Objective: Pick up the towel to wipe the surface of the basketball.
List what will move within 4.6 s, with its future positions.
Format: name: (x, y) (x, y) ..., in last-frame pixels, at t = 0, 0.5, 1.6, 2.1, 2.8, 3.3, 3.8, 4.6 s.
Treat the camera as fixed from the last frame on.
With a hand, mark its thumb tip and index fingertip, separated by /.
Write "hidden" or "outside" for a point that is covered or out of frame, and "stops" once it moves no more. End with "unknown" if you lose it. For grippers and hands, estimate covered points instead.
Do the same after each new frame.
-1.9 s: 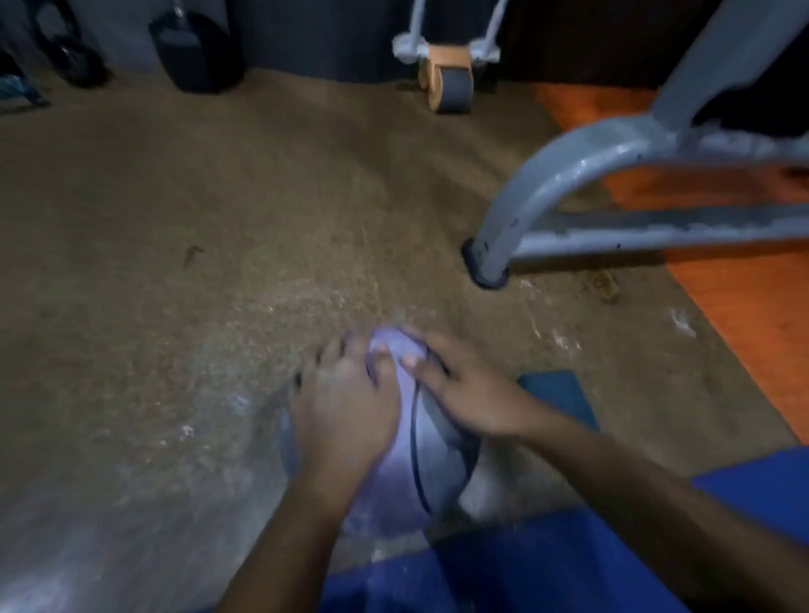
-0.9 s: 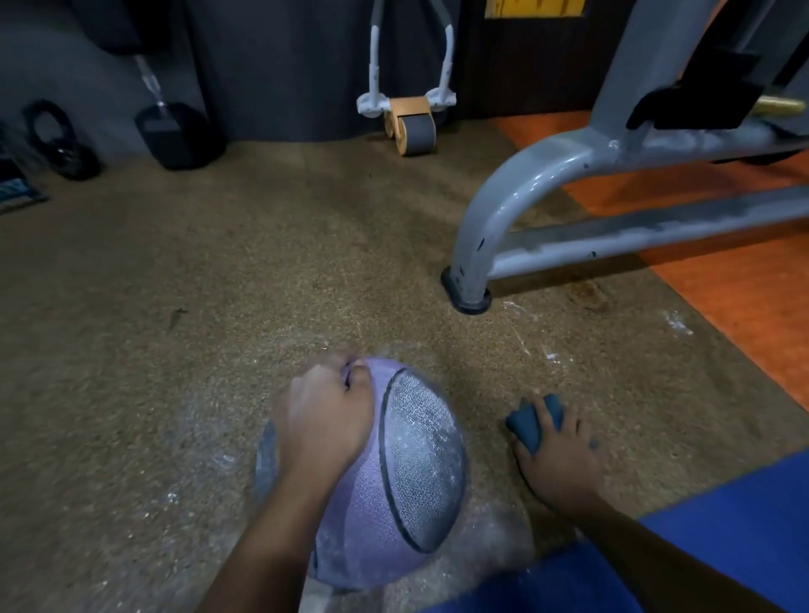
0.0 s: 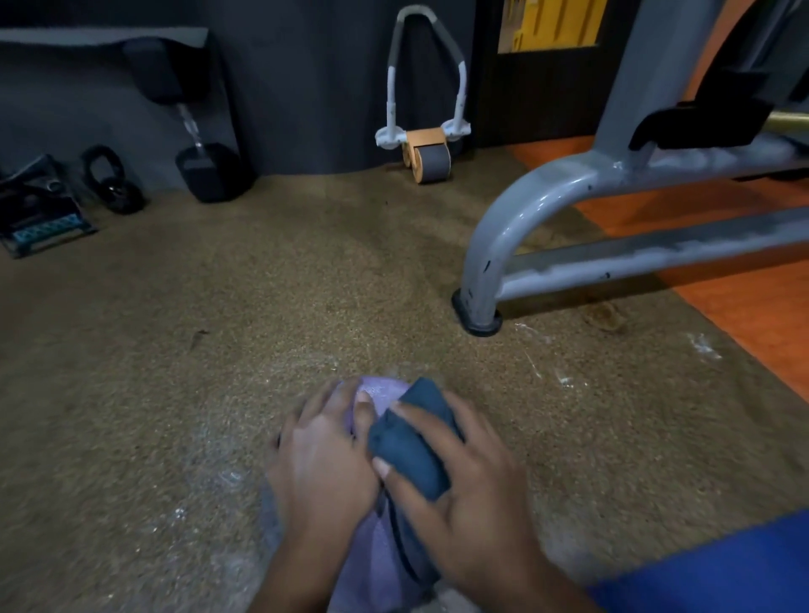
purple and black ball: (377, 499) (380, 476) (370, 481) (368, 483) (372, 487) (367, 488) (368, 493) (367, 497)
teal towel: (412, 440) (397, 416) (417, 394) (441, 428) (462, 415) (431, 407) (422, 416) (417, 382)
left hand: (358, 396)/(360, 374) (361, 382)/(385, 367) (365, 385)/(377, 369) (365, 390)/(375, 372) (368, 388)/(375, 370) (360, 393)/(372, 372) (354, 401)/(362, 375) (356, 409)/(363, 381)
right hand: (377, 466)/(391, 405) (370, 432)/(374, 379) (406, 389)/(407, 375) (438, 401)/(417, 354) (443, 412)/(434, 385) (408, 414)/(407, 378) (399, 429)/(396, 387) (406, 368)/(411, 377)

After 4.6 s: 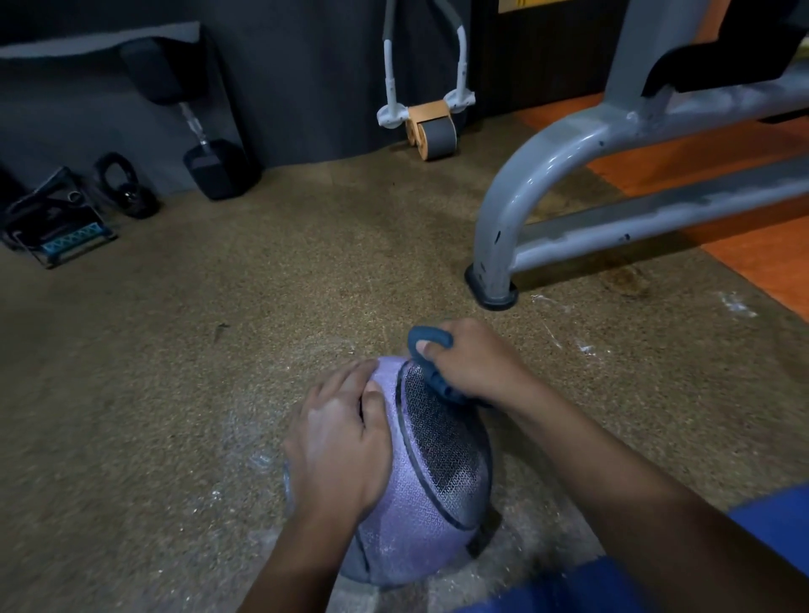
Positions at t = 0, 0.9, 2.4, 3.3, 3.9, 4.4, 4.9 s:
teal towel: (432, 358) (414, 361) (432, 367) (415, 370) (427, 371) (421, 376) (408, 363)
left hand: (371, 386)/(377, 358) (367, 378)/(375, 353) (376, 379)/(381, 356) (369, 390)/(376, 364) (364, 384)/(374, 361) (354, 386)/(362, 361) (354, 377)/(364, 357)
right hand: (419, 344)/(426, 353) (401, 346)/(410, 347) (419, 348)/(422, 350) (404, 364)/(404, 356) (414, 359)/(415, 348) (407, 371)/(408, 346) (396, 359)/(396, 336)

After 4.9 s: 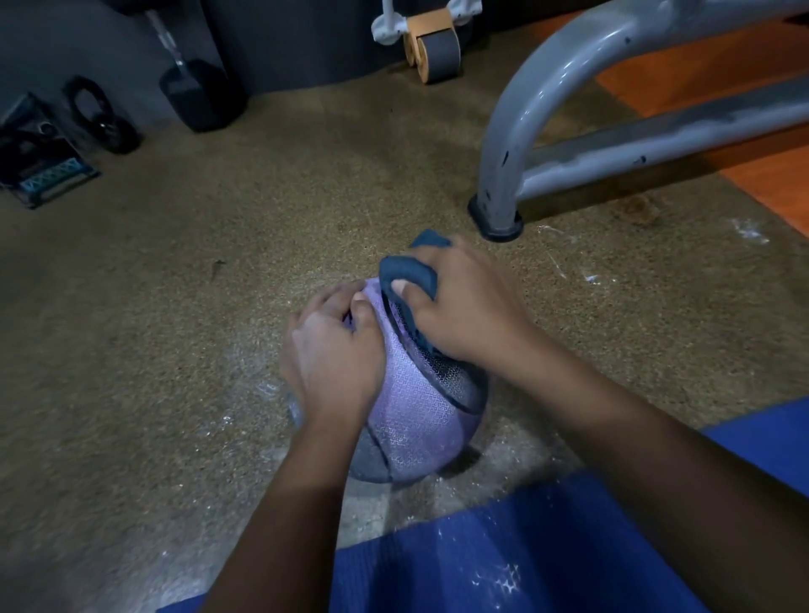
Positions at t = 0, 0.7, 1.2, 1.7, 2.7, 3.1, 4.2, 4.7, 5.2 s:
purple and black ball: (388, 380) (379, 382) (378, 374) (380, 377) (373, 386) (378, 385) (371, 377) stops
teal towel: (411, 282) (442, 335) (414, 307) (412, 342) (402, 291) (402, 302) (430, 288) (437, 294) (459, 318)
left hand: (355, 295)/(365, 279) (339, 297)/(348, 280) (366, 286)/(384, 267) (358, 287)/(374, 270) (352, 307)/(365, 281) (360, 312)/(373, 282) (334, 299)/(342, 275) (373, 286)/(380, 270) (381, 287)/(384, 268)
right hand: (398, 277)/(398, 256) (420, 345)/(420, 308) (387, 326)/(398, 280) (398, 356)/(396, 316) (381, 296)/(387, 286) (378, 316)/(376, 290) (411, 287)/(413, 279) (416, 282)/(421, 287) (441, 310)/(441, 301)

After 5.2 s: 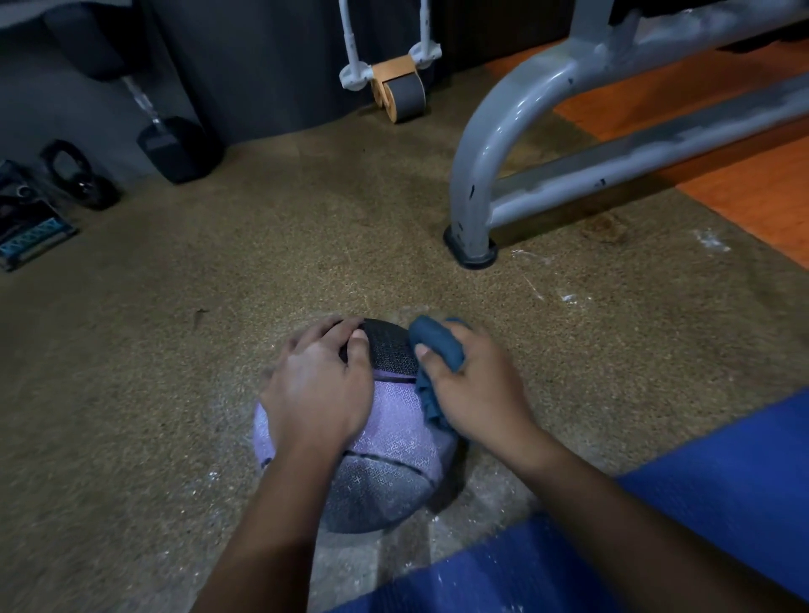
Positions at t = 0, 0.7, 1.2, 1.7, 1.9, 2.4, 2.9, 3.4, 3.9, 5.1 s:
purple and black ball: (356, 425) (349, 430) (341, 432) (342, 431) (348, 429) (345, 430) (344, 437) (335, 443) (335, 451) (330, 453)
teal towel: (436, 354) (411, 373) (409, 369) (422, 380) (410, 367) (410, 365) (408, 367) (422, 383) (392, 420) (412, 389)
left hand: (356, 331)/(360, 310) (331, 337)/(343, 317) (318, 342)/(327, 322) (320, 338)/(330, 319) (330, 332)/(337, 316) (324, 338)/(332, 317) (318, 351)/(332, 327) (307, 360)/(321, 332) (322, 364)/(299, 348) (321, 367)/(311, 344)
right hand: (416, 348)/(417, 338) (393, 379)/(393, 346) (392, 369)/(395, 343) (401, 379)/(402, 353) (388, 377)/(391, 344) (387, 373)/(388, 342) (386, 369)/(386, 352) (404, 372)/(407, 368) (362, 429)/(366, 387) (395, 374)/(395, 364)

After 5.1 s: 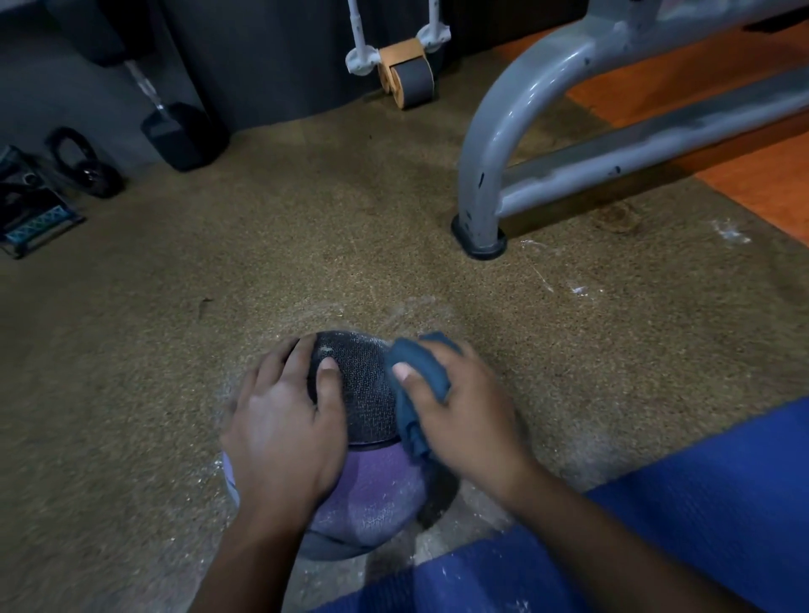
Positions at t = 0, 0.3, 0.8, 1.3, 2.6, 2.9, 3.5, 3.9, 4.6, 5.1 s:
teal towel: (418, 382) (416, 392) (416, 400) (420, 392) (398, 404) (423, 381) (422, 380) (417, 411) (405, 395) (414, 384)
right hand: (401, 366)/(401, 356) (392, 381)/(392, 363) (392, 385)/(390, 372) (399, 376)/(395, 365) (372, 398)/(370, 366) (408, 359)/(406, 350) (407, 358)/(407, 356) (390, 407)/(390, 373) (384, 388)/(384, 356) (393, 376)/(397, 357)

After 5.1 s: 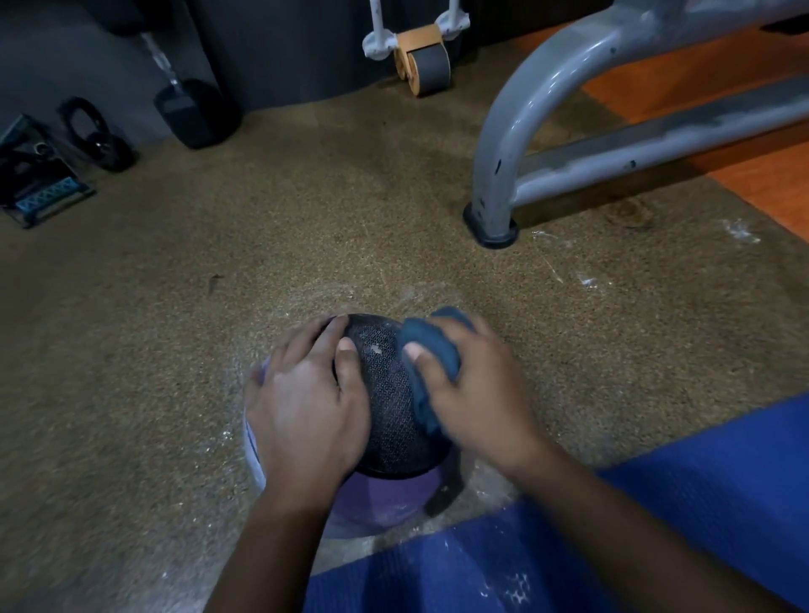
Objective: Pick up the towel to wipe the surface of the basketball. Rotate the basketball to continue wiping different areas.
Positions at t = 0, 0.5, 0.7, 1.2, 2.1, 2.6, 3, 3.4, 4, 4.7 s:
teal towel: (430, 358) (419, 337) (454, 353) (431, 399) (401, 385) (401, 386) (438, 351) (423, 368) (401, 386) (451, 361)
left hand: (344, 340)/(345, 317) (349, 339)/(350, 316) (347, 337)/(349, 314) (343, 336)/(346, 314) (338, 337)/(341, 316) (353, 341)/(362, 317) (352, 338)/(358, 314) (344, 347)/(353, 321) (351, 338)/(349, 311) (350, 333)/(351, 308)
right hand: (411, 348)/(413, 332) (402, 315)/(411, 315) (438, 305)/(428, 316) (435, 403)/(442, 331) (372, 415)/(377, 343) (370, 413)/(370, 342) (401, 365)/(448, 283) (376, 413)/(427, 334) (385, 419)/(387, 355) (436, 357)/(438, 327)

